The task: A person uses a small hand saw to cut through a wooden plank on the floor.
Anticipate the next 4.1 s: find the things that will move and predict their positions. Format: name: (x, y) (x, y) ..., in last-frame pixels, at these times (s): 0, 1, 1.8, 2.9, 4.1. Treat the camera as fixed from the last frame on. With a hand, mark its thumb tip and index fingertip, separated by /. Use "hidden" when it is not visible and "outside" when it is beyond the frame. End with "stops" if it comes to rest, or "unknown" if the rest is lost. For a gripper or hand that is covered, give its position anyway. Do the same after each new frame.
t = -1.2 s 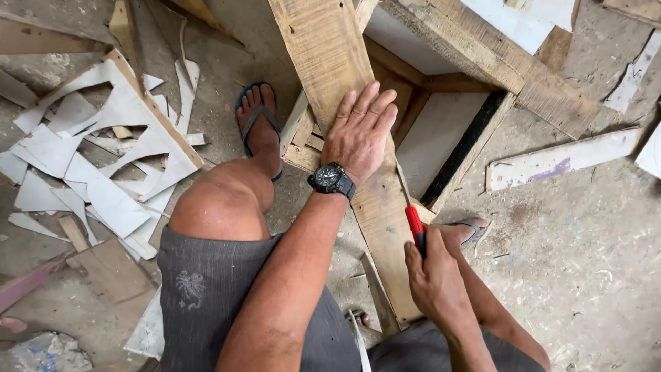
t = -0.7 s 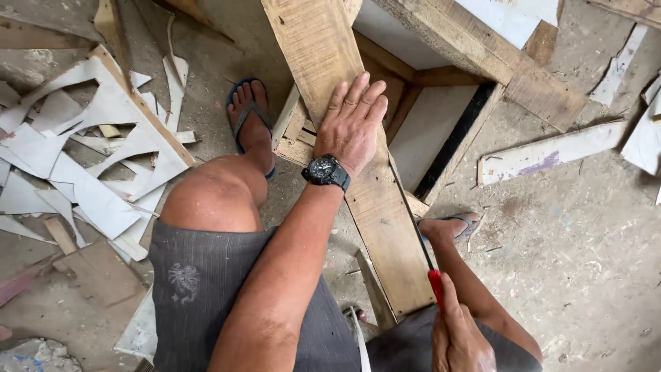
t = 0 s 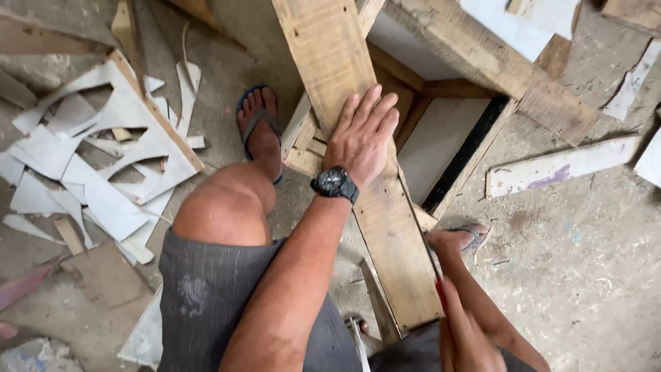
small red-handled saw or file: (433, 262) (412, 194) (405, 172) (442, 272) (415, 196)
right hand: (444, 321)/(445, 279) (418, 253)/(420, 213) (411, 215)/(412, 179) (455, 334)/(452, 292) (421, 244)/(422, 203)

